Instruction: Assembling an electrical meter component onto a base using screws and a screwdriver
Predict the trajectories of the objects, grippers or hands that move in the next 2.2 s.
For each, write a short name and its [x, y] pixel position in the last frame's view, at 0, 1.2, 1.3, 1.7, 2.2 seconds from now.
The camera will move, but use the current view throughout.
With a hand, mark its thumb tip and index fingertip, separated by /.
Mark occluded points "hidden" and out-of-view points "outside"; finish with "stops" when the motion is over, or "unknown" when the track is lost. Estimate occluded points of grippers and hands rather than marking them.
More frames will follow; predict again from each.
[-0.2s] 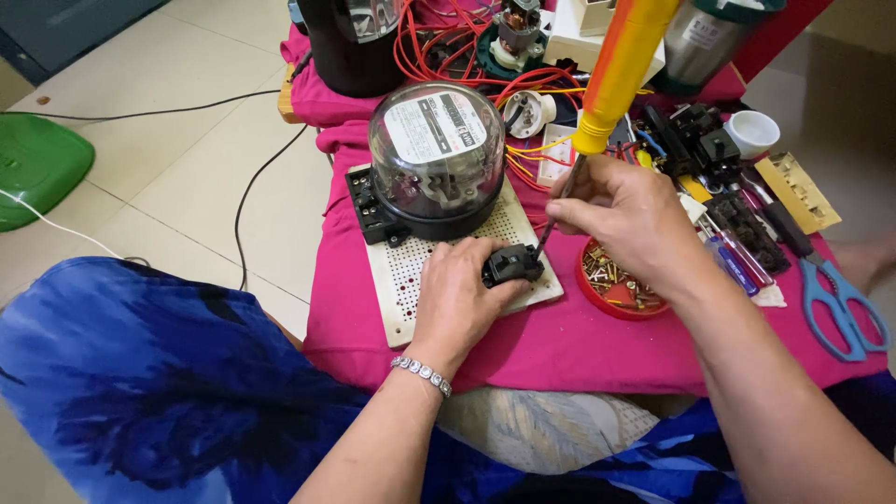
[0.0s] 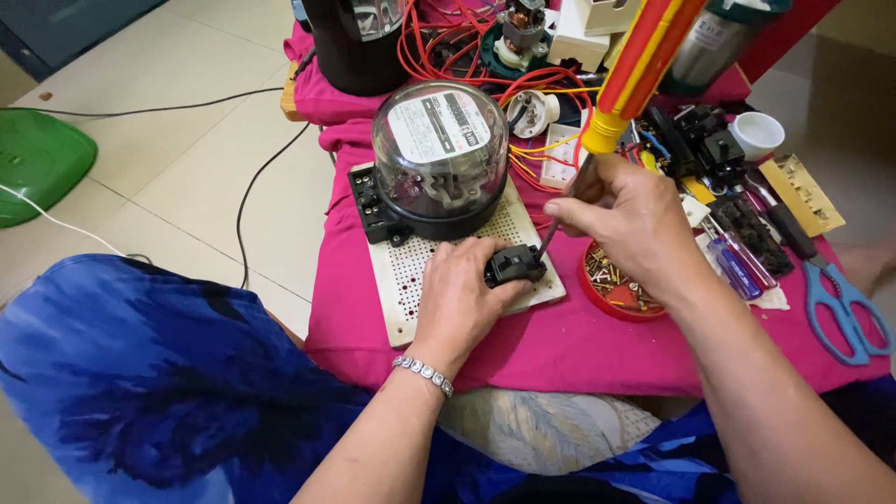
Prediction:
yellow and red screwdriver: [608, 123] [627, 127] [626, 132] [617, 128] [605, 131]
right hand: [555, 209]/[569, 201] [563, 229]/[558, 198] [568, 226]/[560, 208] [557, 230]/[553, 205] [546, 223]/[559, 221]

